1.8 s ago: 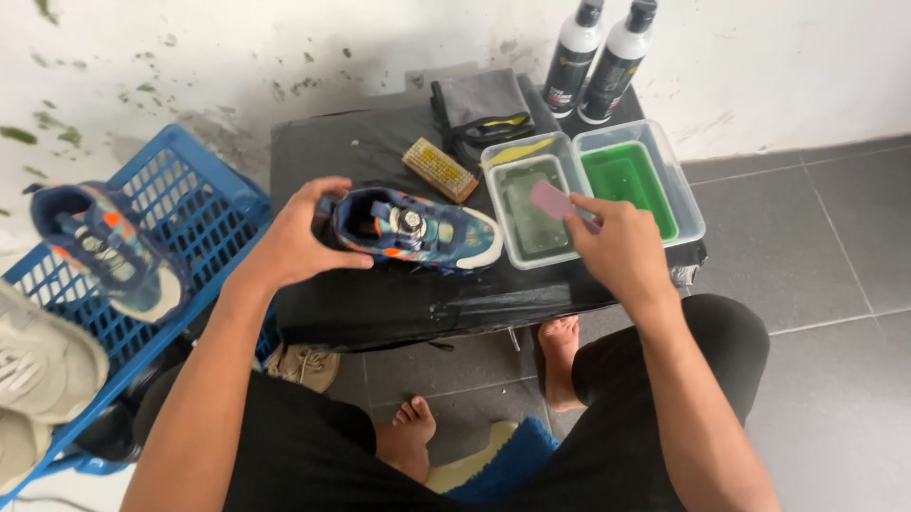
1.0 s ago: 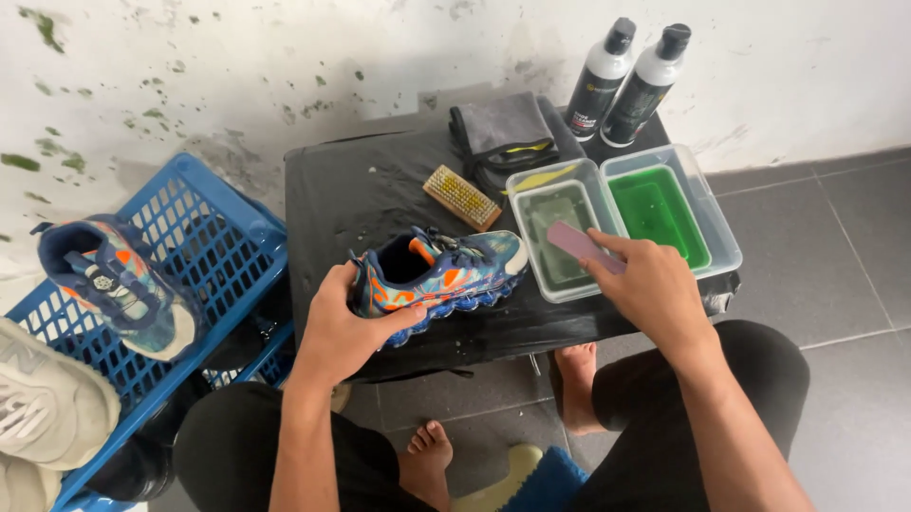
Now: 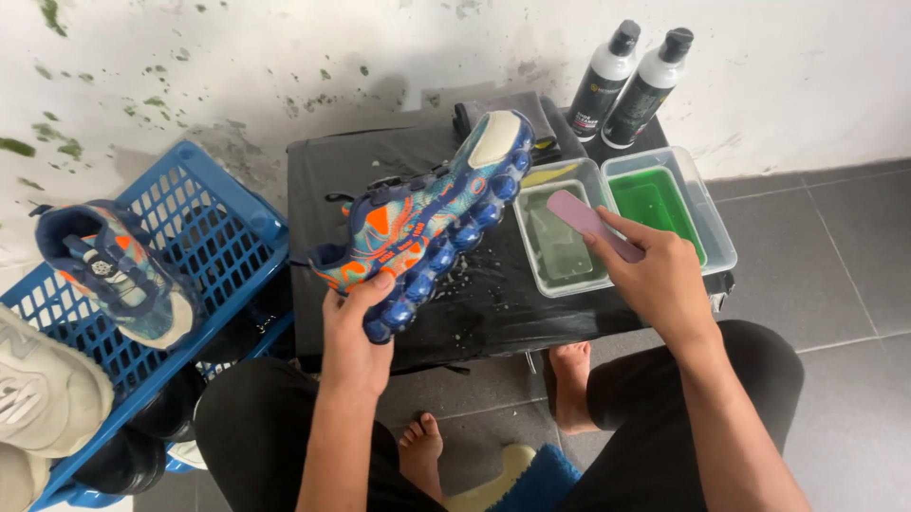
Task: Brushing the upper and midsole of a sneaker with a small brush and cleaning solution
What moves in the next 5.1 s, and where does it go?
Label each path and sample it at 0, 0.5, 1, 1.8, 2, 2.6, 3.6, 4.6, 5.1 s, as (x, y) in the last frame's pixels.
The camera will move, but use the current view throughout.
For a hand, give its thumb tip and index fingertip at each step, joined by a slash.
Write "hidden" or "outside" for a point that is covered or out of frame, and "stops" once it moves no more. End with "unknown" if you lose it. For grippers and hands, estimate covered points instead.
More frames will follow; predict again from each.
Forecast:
blue and orange patterned sneaker: (427, 228) (475, 231) (500, 250) (500, 250) (506, 250) (503, 250) (484, 246) (496, 247) (495, 241)
small pink brush: (591, 225) (635, 192) (605, 229) (615, 209) (598, 218) (629, 194) (563, 215) (579, 202) (575, 203)
left hand: (400, 280)/(374, 252) (467, 295)/(422, 255) (485, 310)/(452, 274) (490, 309)/(460, 276) (491, 308)/(463, 276) (492, 309)/(460, 273) (458, 298)/(441, 269) (470, 297)/(454, 266) (467, 294)/(451, 265)
right hand: (589, 242)/(601, 214) (643, 219)/(648, 194) (600, 254)/(619, 212) (614, 236)/(629, 198) (599, 249)/(617, 207) (631, 225)/(648, 185) (579, 232)/(586, 203) (586, 235)/(598, 196) (586, 235)/(600, 194)

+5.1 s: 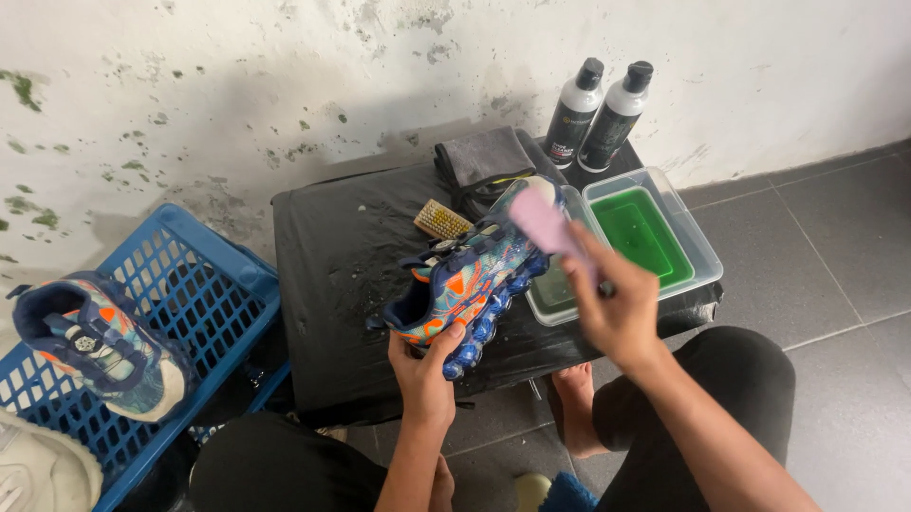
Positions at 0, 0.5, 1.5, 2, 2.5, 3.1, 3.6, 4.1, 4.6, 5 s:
small pink brush: (551, 232) (568, 224) (540, 247) (567, 225) (541, 247) (564, 225) (499, 285) (497, 287) (505, 273) (497, 281)
right hand: (564, 263)/(573, 222) (573, 260)/(590, 220) (554, 283)/(567, 239) (569, 260)/(586, 217) (552, 284)/(564, 239) (570, 268)/(586, 219) (519, 322)/(518, 276) (515, 325)/(514, 275) (528, 308)/(529, 262) (521, 315)/(517, 268)

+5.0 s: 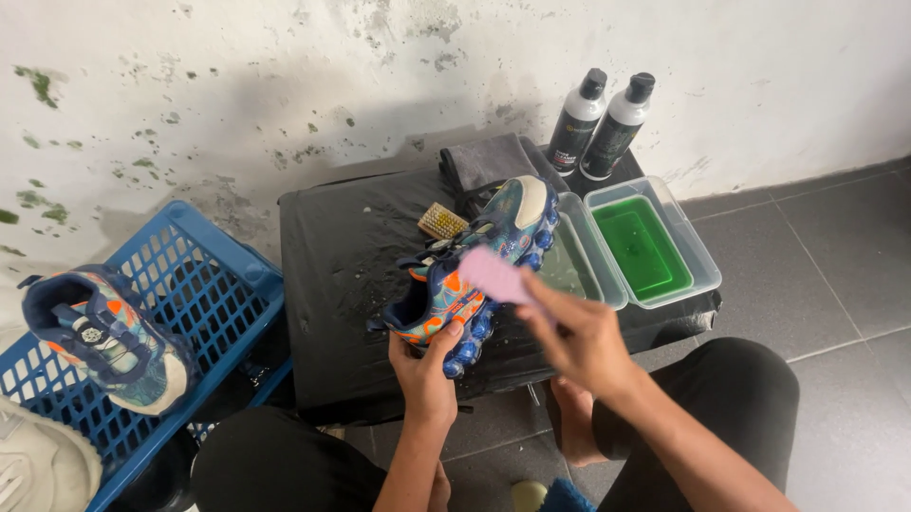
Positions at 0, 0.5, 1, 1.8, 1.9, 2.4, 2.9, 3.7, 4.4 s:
blue and orange patterned sneaker: (471, 274) (477, 274) (477, 277) (477, 277) (476, 274) (491, 283) (492, 281) (523, 271) (499, 309)
small pink brush: (504, 283) (557, 236) (568, 228) (546, 251) (559, 238) (589, 217) (597, 223) (607, 180) (523, 245)
left hand: (453, 328)/(433, 303) (459, 327)/(437, 304) (458, 329)/(440, 303) (459, 329)/(436, 305) (461, 330)/(439, 307) (478, 340)/(442, 303) (481, 341)/(432, 295) (487, 303)/(480, 251) (447, 275)/(499, 277)
right hand: (526, 317)/(524, 271) (567, 271)/(579, 231) (577, 272)/(589, 232) (558, 287)/(566, 245) (573, 275)/(583, 234) (600, 253)/(606, 219) (613, 250)/(604, 230) (550, 207)/(549, 234) (530, 239)/(562, 253)

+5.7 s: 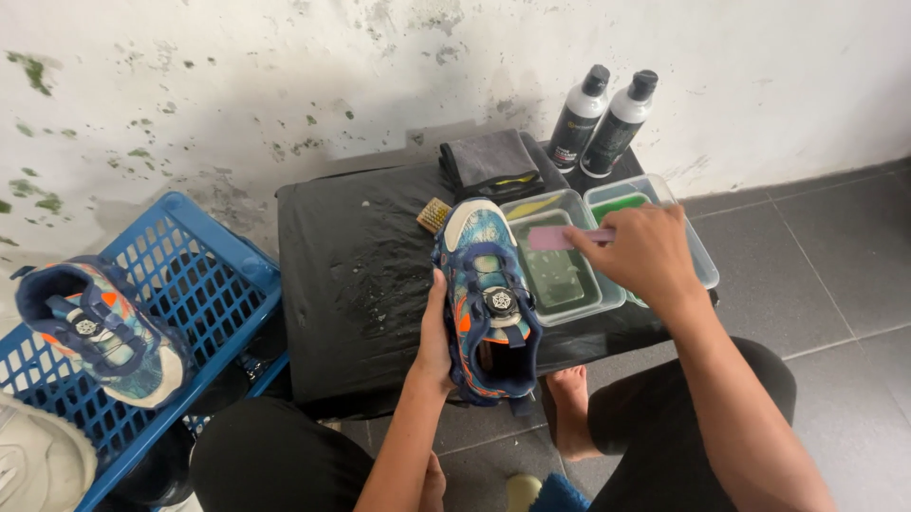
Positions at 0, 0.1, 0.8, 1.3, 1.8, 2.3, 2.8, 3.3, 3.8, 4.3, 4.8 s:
small pink brush: (568, 238) (565, 242) (580, 219) (540, 234) (531, 232) (504, 258) (535, 230) (533, 237) (545, 234) (539, 244) (514, 255)
right hand: (569, 226)/(610, 247) (561, 233)/(603, 248) (576, 217)/(615, 229) (546, 229)/(579, 245) (538, 229)/(567, 239) (507, 255)/(545, 264) (539, 227)/(569, 240) (539, 237)/(569, 249) (553, 234)/(587, 245) (547, 248)/(578, 259) (520, 258)/(554, 269)

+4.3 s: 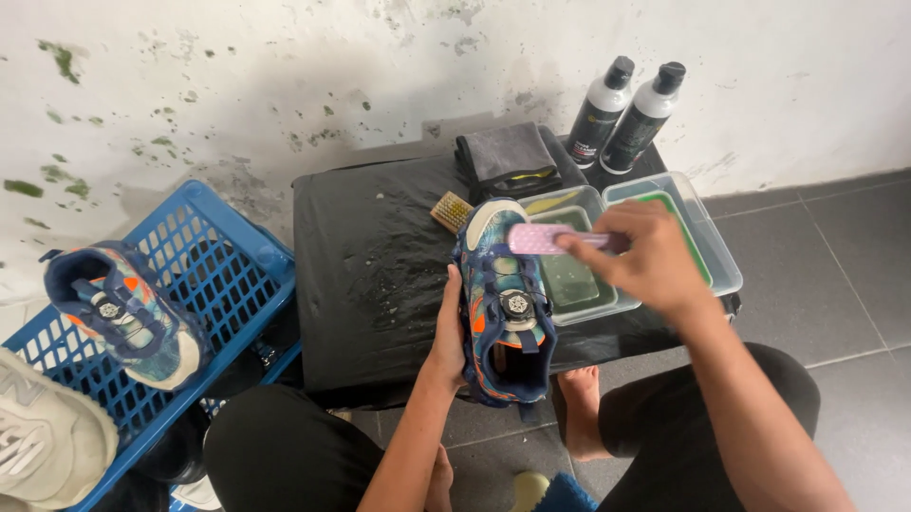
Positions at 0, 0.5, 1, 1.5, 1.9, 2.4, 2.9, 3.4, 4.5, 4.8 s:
small pink brush: (557, 240) (531, 251) (523, 255) (544, 230) (544, 229) (541, 238) (526, 254) (565, 224) (578, 240) (573, 248)
left hand: (452, 257)/(503, 261) (448, 256)/(495, 260) (465, 255)/(506, 263) (456, 254)/(501, 260) (464, 256)/(508, 265) (459, 250)/(504, 256) (453, 253)/(503, 257) (448, 255)/(503, 258) (430, 261)/(485, 254) (438, 257)/(488, 254)
right hand: (565, 244)/(598, 256) (538, 255)/(572, 266) (529, 256)/(566, 267) (550, 232)/(582, 245) (551, 232)/(587, 250) (548, 244)/(579, 258) (564, 234)/(598, 251) (572, 227)/(608, 248) (581, 239)/(626, 260) (572, 246)/(616, 265)

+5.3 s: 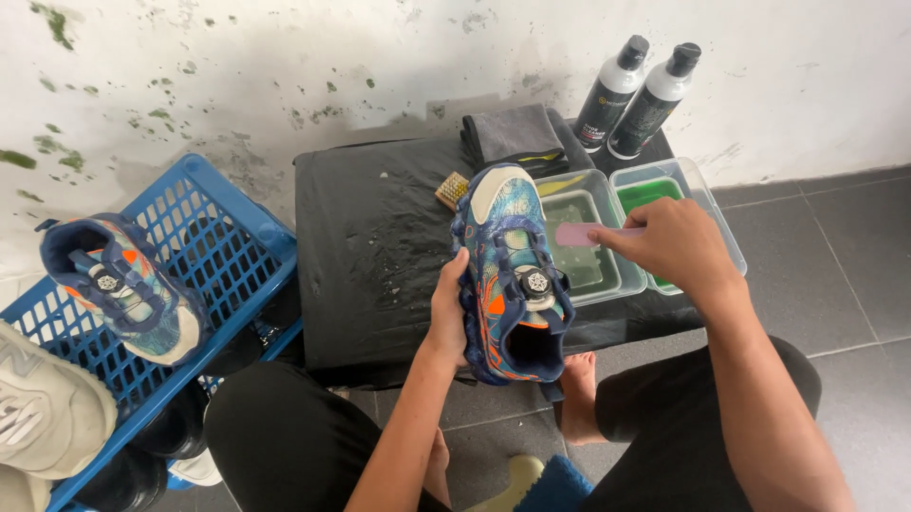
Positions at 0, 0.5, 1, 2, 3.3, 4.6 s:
small pink brush: (589, 235) (579, 241) (573, 241) (568, 252) (591, 221) (607, 218)
left hand: (465, 255)/(506, 247) (485, 262)/(491, 240) (495, 265)/(495, 240) (513, 267)/(512, 246) (512, 266)/(510, 249) (501, 255)/(498, 244)
right hand: (590, 233)/(642, 257) (588, 245)/(621, 266) (582, 245)/(618, 263) (560, 240)/(596, 230) (591, 212)/(623, 206) (605, 208)/(646, 201)

